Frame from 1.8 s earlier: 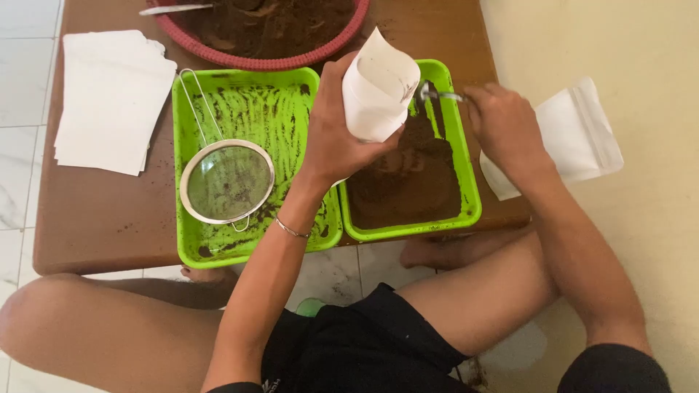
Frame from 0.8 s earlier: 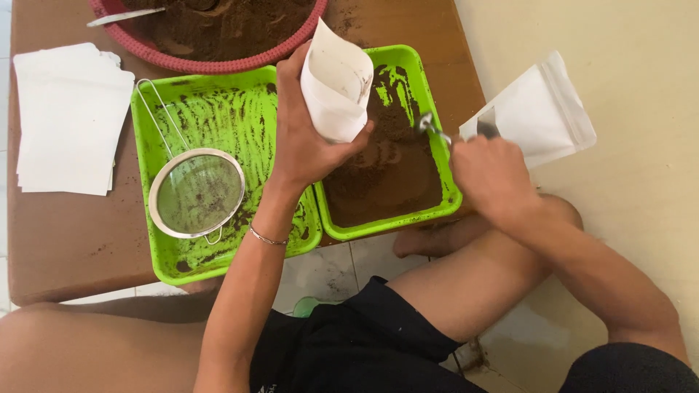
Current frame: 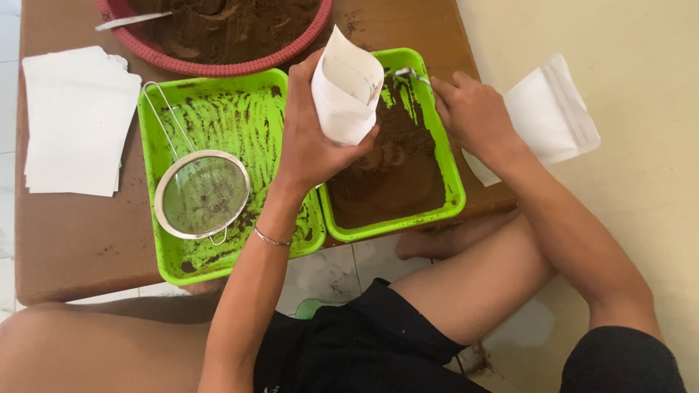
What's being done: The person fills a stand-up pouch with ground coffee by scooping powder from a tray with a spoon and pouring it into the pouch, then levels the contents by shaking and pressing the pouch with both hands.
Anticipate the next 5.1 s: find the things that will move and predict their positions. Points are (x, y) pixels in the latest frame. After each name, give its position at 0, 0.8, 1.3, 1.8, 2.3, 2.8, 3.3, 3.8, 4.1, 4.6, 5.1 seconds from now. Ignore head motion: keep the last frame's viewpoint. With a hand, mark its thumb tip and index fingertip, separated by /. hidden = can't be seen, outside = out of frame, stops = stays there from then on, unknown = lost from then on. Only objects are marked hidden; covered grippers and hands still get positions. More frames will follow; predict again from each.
metal scooping spoon: (425, 81) (427, 133) (438, 137) (416, 90) (422, 98) (427, 157) (427, 90) (402, 103) (398, 114) (418, 108) (412, 126)
right hand: (436, 96)/(433, 81) (436, 167)/(440, 159) (448, 166)/(451, 155) (434, 114)/(427, 93) (434, 129)/(434, 104) (444, 189)/(439, 162) (435, 110)/(441, 108) (409, 125)/(409, 101) (422, 146)/(407, 113) (438, 135)/(430, 111) (440, 159)/(424, 128)

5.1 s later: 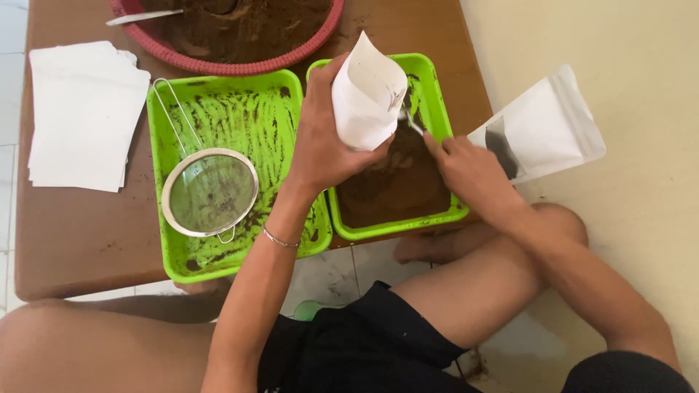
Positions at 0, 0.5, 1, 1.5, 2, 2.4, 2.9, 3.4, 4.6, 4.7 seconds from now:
metal scooping spoon: (418, 129) (433, 116) (427, 147) (435, 109) (428, 160) (418, 114) (408, 133) (397, 152) (428, 122) (424, 107)
right hand: (444, 162)/(430, 131) (451, 149)/(446, 126) (454, 179)/(438, 148) (448, 137)/(450, 121) (459, 191)/(441, 161) (437, 139)/(435, 121) (385, 128)/(386, 122) (426, 188)/(409, 150) (451, 149)/(442, 125) (443, 128)/(433, 107)

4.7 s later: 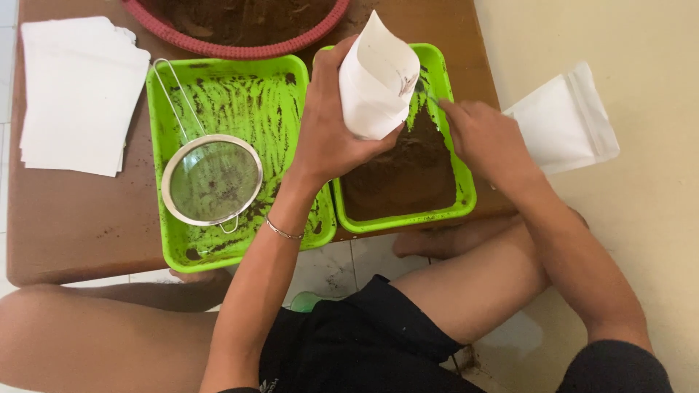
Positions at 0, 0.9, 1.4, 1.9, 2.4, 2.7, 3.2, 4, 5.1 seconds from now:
metal scooping spoon: (435, 100) (420, 89) (415, 90) (420, 81) (411, 115) (436, 77) (427, 143) (429, 94) (465, 138)
left hand: (399, 124)/(359, 41) (398, 121)/(356, 38) (391, 127)/(354, 47) (392, 124)/(350, 41) (393, 124)/(360, 45) (389, 123)/(356, 42) (396, 124)/(366, 47) (404, 126)/(376, 44) (398, 118)/(365, 43)
right hand: (453, 123)/(445, 101) (444, 113)/(429, 91) (439, 115)/(429, 94) (440, 99)/(431, 84) (456, 129)/(428, 117) (458, 110)/(449, 76) (466, 178)/(445, 144) (461, 133)/(442, 99) (494, 156)/(484, 135)

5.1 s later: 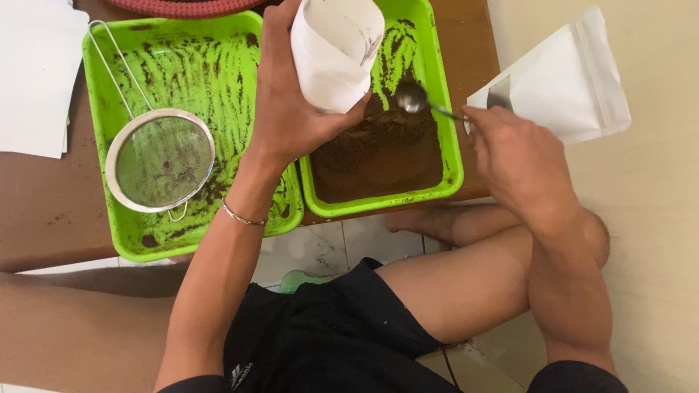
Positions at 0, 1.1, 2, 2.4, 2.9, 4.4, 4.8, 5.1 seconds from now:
open white paper pouch: (335, 52) (337, 51) (332, 47) (331, 49) (333, 48) (332, 50) (326, 46) (321, 43)
metal scooping spoon: (448, 114) (400, 143) (417, 133) (398, 156) (405, 126) (370, 150) (380, 154) (381, 109)
left hand: (365, 93)/(306, 1) (364, 102)/(311, 1) (361, 100)/(307, 2) (362, 102)/(306, 3) (364, 101)/outside (365, 95)/outside (358, 100)/outside (358, 97)/outside
right hand: (479, 134)/(469, 110) (397, 199)/(411, 160) (435, 163)/(430, 141) (414, 206)/(405, 168) (425, 162)/(418, 136) (402, 192)/(382, 159) (413, 194)/(396, 159) (404, 138)/(391, 112)

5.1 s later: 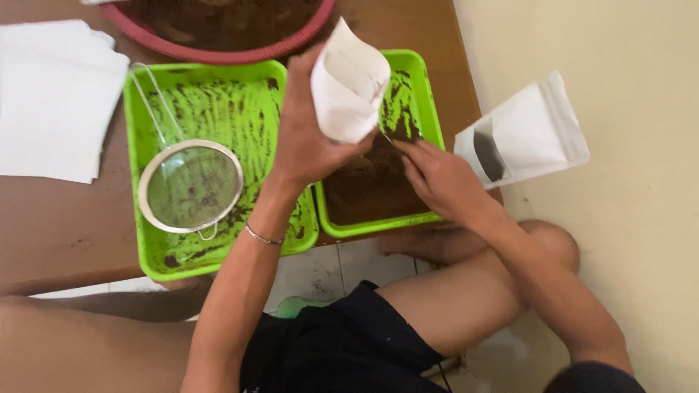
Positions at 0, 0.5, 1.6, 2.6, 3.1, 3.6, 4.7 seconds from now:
metal scooping spoon: (388, 139) (368, 161) (367, 181) (390, 154) (397, 126) (391, 177) (412, 176)
right hand: (408, 165)/(396, 142) (398, 190)/(378, 159) (402, 215)/(382, 179) (422, 179)/(404, 156) (424, 152)/(410, 132) (427, 215)/(407, 183) (399, 246)/(424, 186)

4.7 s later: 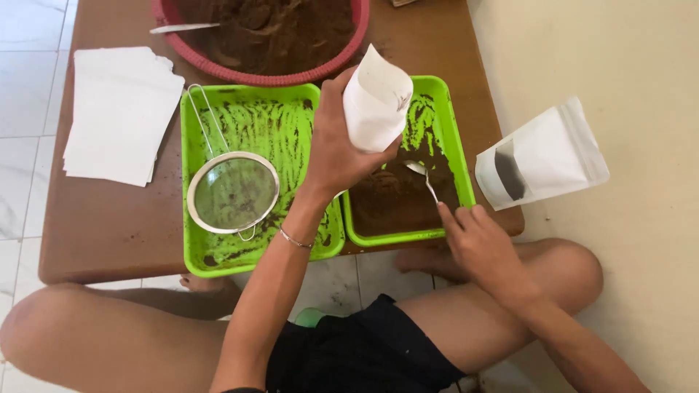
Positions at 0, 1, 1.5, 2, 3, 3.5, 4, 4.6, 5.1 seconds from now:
metal scooping spoon: (431, 190) (426, 168) (426, 195) (427, 181) (447, 176) (450, 161) (440, 137) (445, 134) (438, 130)
right hand: (417, 257)/(442, 200) (448, 201)/(437, 176) (461, 233)/(441, 200) (448, 215)/(438, 191) (471, 209)/(457, 185) (463, 163)/(460, 155) (455, 138)/(463, 135) (472, 122)/(476, 115) (455, 126)/(463, 110)

